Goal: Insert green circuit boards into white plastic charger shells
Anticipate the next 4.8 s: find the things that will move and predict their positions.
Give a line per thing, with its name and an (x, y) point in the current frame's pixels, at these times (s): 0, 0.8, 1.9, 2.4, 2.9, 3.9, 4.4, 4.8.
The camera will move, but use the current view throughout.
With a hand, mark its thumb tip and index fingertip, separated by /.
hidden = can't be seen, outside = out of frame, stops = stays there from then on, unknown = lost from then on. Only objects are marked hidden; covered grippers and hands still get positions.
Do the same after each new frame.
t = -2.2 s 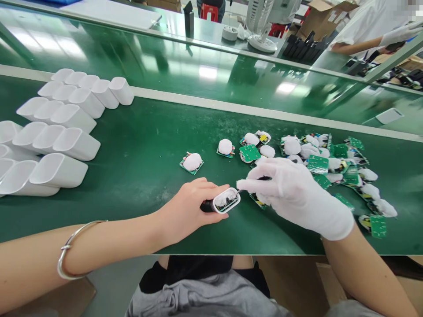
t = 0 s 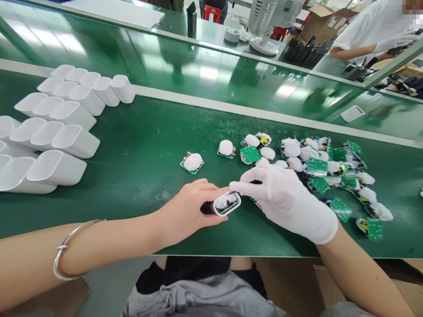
white charger shell with circuit board: (227, 203) (226, 203) (227, 205) (226, 205) (226, 205) (218, 208) stops
black tweezers: (254, 183) (254, 183) (251, 186) (251, 184) (248, 187) (248, 191) (246, 195) (248, 188)
left hand: (223, 216)/(234, 204) (223, 216)/(232, 205) (223, 218)/(230, 208) (223, 216)/(227, 210) (223, 217)/(222, 213) (228, 228)/(212, 202) (222, 220)/(211, 203) (220, 220)/(212, 204)
right hand: (259, 185)/(232, 187) (260, 184)/(233, 187) (256, 187)/(228, 192) (254, 187)/(230, 193) (250, 187)/(228, 194) (268, 200)/(241, 193) (255, 201)/(237, 199) (256, 190)/(233, 191)

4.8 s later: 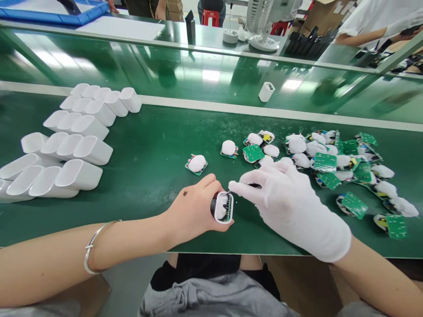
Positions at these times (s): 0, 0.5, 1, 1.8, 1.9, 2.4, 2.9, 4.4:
black tweezers: (252, 186) (245, 174) (233, 174) (233, 174) (233, 174) (249, 189) (252, 191) (248, 183)
left hand: (227, 218)/(218, 203) (224, 226)/(232, 192) (219, 223)/(213, 213) (216, 224)/(217, 215) (216, 223)/(217, 216) (225, 218)/(224, 198) (229, 217)/(218, 196) (222, 220)/(222, 201)
right hand: (261, 187)/(238, 189) (256, 178)/(240, 175) (233, 210)/(215, 194) (240, 191)/(228, 190) (245, 171)/(237, 164) (261, 184)/(243, 186) (263, 188)/(251, 192) (248, 188)/(227, 191)

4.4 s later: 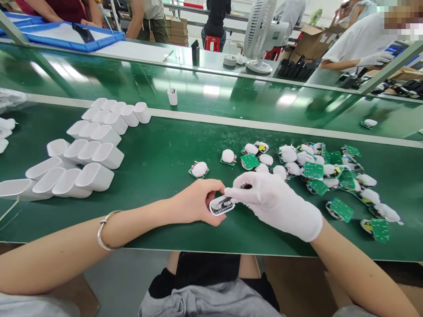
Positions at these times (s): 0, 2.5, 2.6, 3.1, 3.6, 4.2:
white charger shell with circuit board: (222, 204) hidden (259, 104) (193, 100) stops
black tweezers: (245, 187) (243, 178) stops
white plastic charger shell: (142, 112) (177, 140) (179, 139) (194, 149) (211, 167) (205, 180)
green circuit board with white pad: (262, 147) (262, 147) (262, 147) (262, 145) (235, 169) (220, 183)
left hand: (222, 220)/(222, 204) (185, 147)/(175, 125) (183, 148)/(179, 127) (201, 158)/(197, 141) (214, 177)/(214, 161) (214, 181)/(207, 175)

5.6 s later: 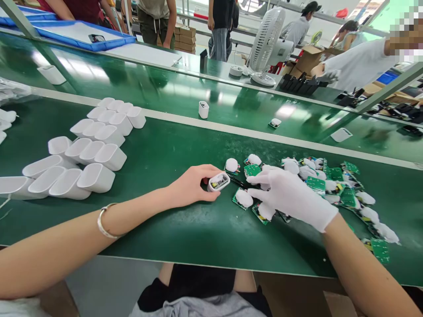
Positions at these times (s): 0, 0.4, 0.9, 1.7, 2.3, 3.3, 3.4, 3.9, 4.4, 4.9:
black tweezers: (243, 184) (239, 183) hidden hidden (237, 180) (261, 191) stops
white plastic charger shell: (219, 181) (220, 182) (227, 188) (222, 186) (225, 188) (273, 172) (284, 169) (264, 108) (230, 108) (230, 108)
white plastic charger shell: (136, 116) (136, 116) (136, 116) (136, 116) (136, 116) (136, 116) (136, 116) (136, 116) (137, 117) (187, 146)
green circuit board with white pad: (275, 122) (275, 122) (275, 122) (275, 122) (275, 122) (275, 122) (275, 122) (275, 122) (172, 93) (197, 173)
left hand: (219, 195)/(227, 183) (217, 192)/(223, 187) (218, 194)/(230, 167) (221, 197)/(229, 187) (222, 199)/(228, 192) (150, 149)/(144, 135) (145, 151)/(143, 138) (132, 151)/(127, 135) (140, 139)/(151, 139) (188, 154)/(184, 134)
right hand: (248, 187)/(246, 185) (241, 184)/(241, 188) (256, 174)/(249, 174) (244, 178)/(233, 178) (251, 178)/(236, 179) (265, 156)/(258, 178) (270, 155)/(270, 175) (260, 118)/(266, 107) (188, 111)/(186, 103) (204, 176)/(213, 174)

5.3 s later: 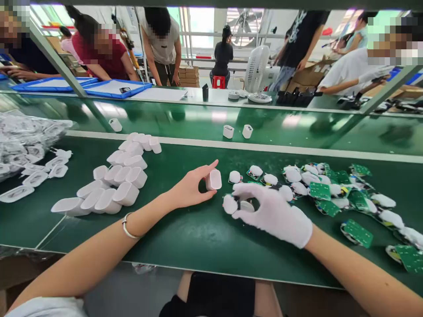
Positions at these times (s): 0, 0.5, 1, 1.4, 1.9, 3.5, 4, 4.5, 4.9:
black tweezers: (255, 194) (255, 194) (255, 194) (255, 194) (255, 194) (230, 188) (230, 191) stops
white plastic charger shell: (213, 180) (220, 197) (220, 198) (218, 197) (226, 205) (226, 200) stops
green circuit board with white pad: (230, 204) (235, 198) (232, 200) (230, 198) (224, 203) (222, 199) stops
left hand: (213, 189)/(219, 160) (217, 198)/(237, 181) (218, 197)/(236, 186) (221, 196)/(238, 186) (239, 210)/(250, 193) (220, 212)/(236, 197) (222, 211)/(227, 207) (221, 212)/(237, 195) (222, 212)/(234, 201)
right hand: (237, 209)/(232, 192) (244, 205)/(242, 195) (241, 204)/(230, 201) (237, 206)/(231, 187) (239, 218)/(232, 209) (248, 190)/(231, 190) unknown

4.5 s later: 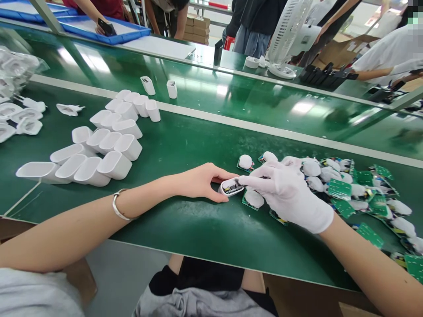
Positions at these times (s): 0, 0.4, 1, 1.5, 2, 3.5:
left hand: (228, 201)/(247, 184) (228, 201)/(243, 190) (237, 210)/(238, 186) (237, 211)/(235, 186) (232, 208)/(243, 185) (230, 208)/(246, 183)
right hand: (262, 180)/(237, 181) (260, 178)/(236, 177) (270, 193)/(250, 189) (273, 194)/(254, 192) (260, 181)/(249, 184) (262, 179)/(246, 180)

